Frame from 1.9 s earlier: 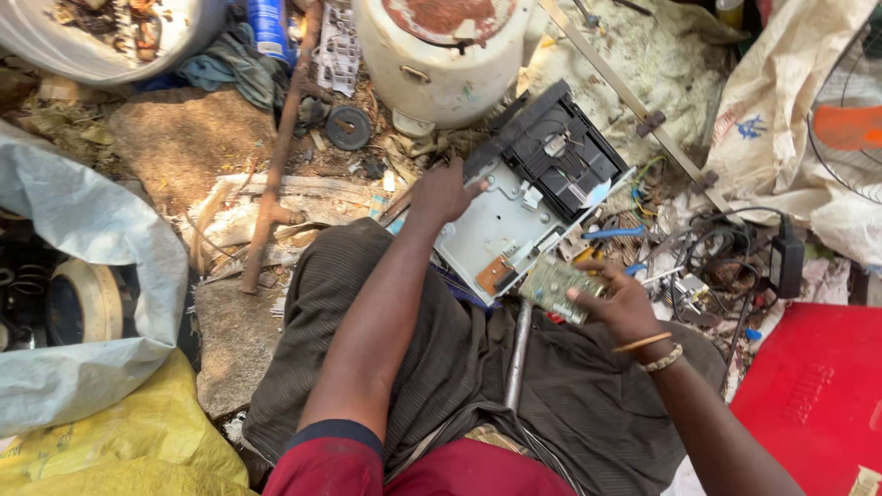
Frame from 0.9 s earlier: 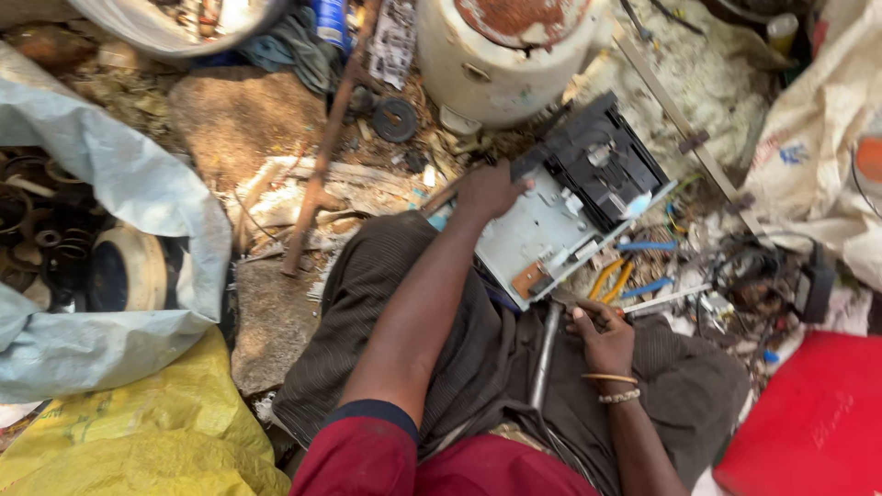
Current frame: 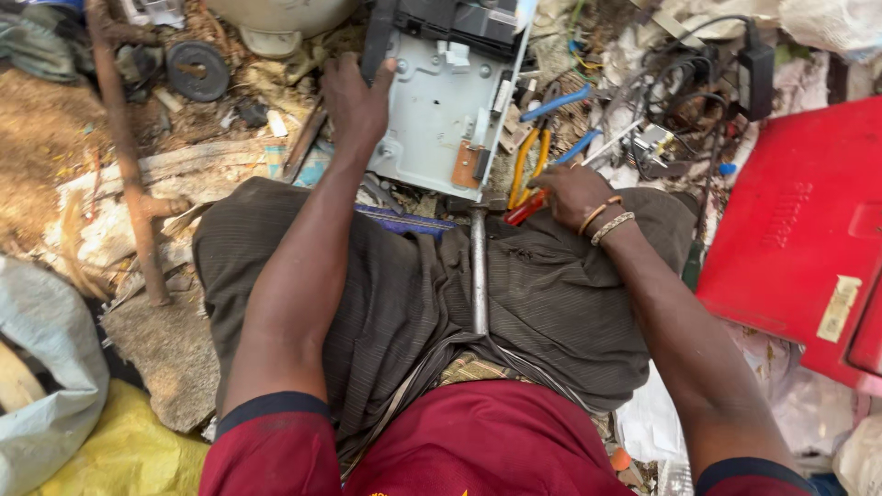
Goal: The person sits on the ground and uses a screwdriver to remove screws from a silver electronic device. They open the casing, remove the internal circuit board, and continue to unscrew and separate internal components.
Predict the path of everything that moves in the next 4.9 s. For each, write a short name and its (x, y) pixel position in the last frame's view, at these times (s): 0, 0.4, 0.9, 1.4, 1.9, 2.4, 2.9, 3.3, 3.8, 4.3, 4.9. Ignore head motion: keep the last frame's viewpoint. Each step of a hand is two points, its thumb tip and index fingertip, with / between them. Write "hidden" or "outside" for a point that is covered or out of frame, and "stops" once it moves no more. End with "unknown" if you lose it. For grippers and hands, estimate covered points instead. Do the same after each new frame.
silver DVD player chassis: (448, 76) (458, 67) (455, 61) (457, 68) (455, 70) (457, 73) (459, 71) (460, 65) (467, 62) (455, 65) (449, 65)
red-handled screwdriver: (562, 183) (586, 138) (600, 162) (550, 144) (536, 150) (529, 157) (537, 163) (543, 162) (518, 158) (511, 165) (529, 135)
left hand: (397, 59)/(367, 66) (403, 54)/(367, 45) (474, 165)/(497, 131) (438, 154)/(490, 153) (435, 154)/(488, 154) (441, 163)/(475, 141) (377, 112)/(362, 39) (367, 97)/(363, 26) (376, 94)/(370, 24) (510, 135)/(521, 138) (497, 143)/(478, 130)
right hand: (538, 201)/(523, 184) (561, 170)/(561, 174) (643, 150)/(718, 136) (569, 131)/(624, 106) (555, 148)/(604, 118) (565, 162)/(597, 151) (573, 177)/(604, 156) (567, 174)/(586, 164) (565, 158)/(535, 132) (509, 146)/(507, 104) (481, 138)/(487, 119)

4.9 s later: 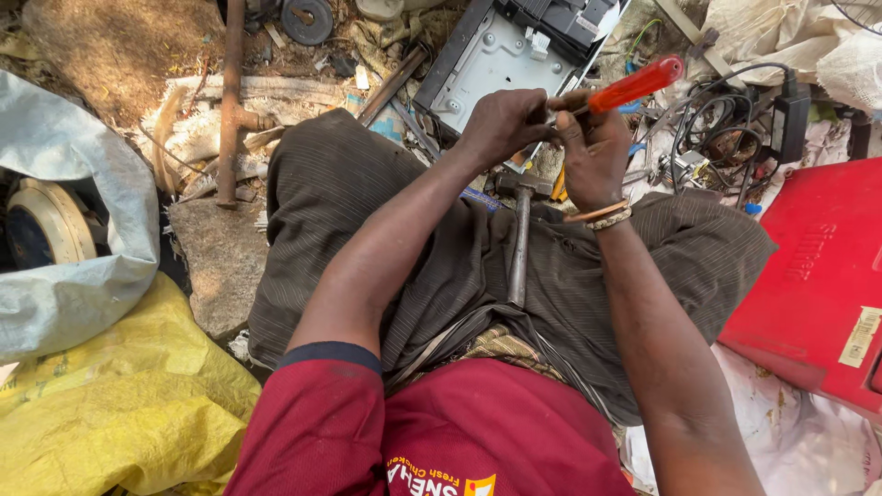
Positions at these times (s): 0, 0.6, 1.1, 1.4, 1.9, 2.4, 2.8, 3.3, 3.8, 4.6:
silver DVD player chassis: (526, 55) (527, 46) (524, 41) (523, 38) (525, 42) (520, 40) (517, 47) (526, 45) (518, 41) (495, 53)
red-handled screwdriver: (606, 99) (633, 123) (667, 153) (636, 152) (679, 171) (545, 162) (521, 176) (549, 164) (644, 162) (644, 162)
left hand: (555, 132)/(539, 120) (515, 137)/(515, 134) (509, 145)/(511, 126) (507, 135)/(509, 119) (518, 129)/(519, 122) (519, 138)/(524, 133) (169, 123)/(167, 108) (497, 147)/(489, 129) (519, 168)/(509, 137) (472, 152)/(464, 120)
right hand: (557, 105)/(564, 90) (590, 120)/(598, 104) (639, 126)/(644, 124) (610, 135)/(611, 128) (645, 136)/(650, 140) (546, 155)/(528, 135) (523, 175)/(512, 162) (557, 151)/(545, 142) (556, 142)/(560, 121) (477, 185)/(501, 106)

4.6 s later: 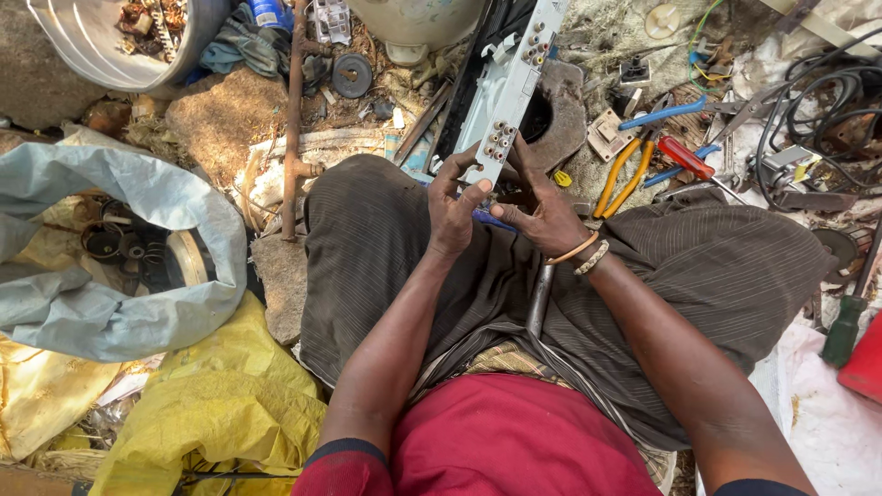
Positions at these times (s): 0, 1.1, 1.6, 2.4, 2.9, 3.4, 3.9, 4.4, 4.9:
silver DVD player chassis: (503, 83) (455, 3) outside outside (455, 1) (449, 1) outside (453, 1) outside
red-handled screwdriver: (706, 172) hidden outside outside outside outside outside outside outside
left hand: (484, 183)/(484, 149) (414, 67)/(393, 44) (408, 65)/(385, 23) (423, 76)/(406, 39) (419, 72)/(407, 37) (420, 74)/(402, 36) (422, 71)/(398, 34) (421, 70)/(399, 33) (425, 75)/(401, 40)
right hand: (493, 213)/(518, 132) (654, 149)/(654, 129) outside outside outside outside outside outside outside

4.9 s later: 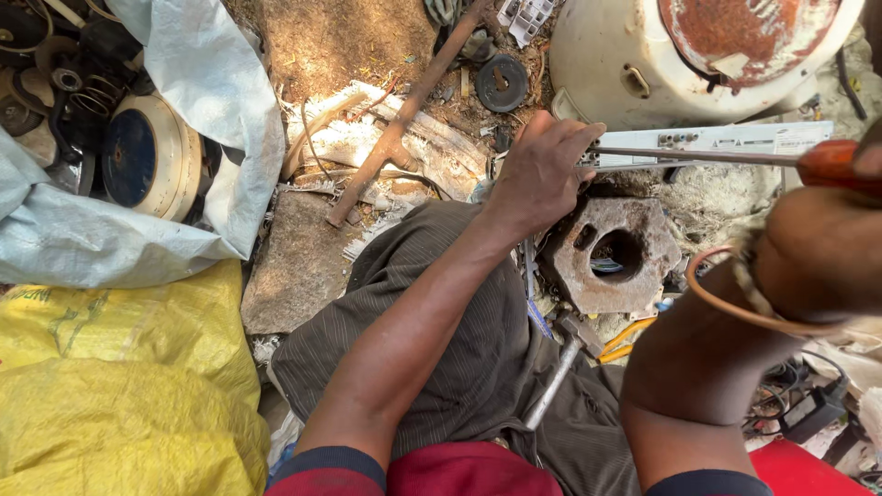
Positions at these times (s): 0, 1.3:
silver DVD player chassis: (682, 143) (662, 181)
left hand: (587, 174)/(598, 128) (586, 210)/(592, 180)

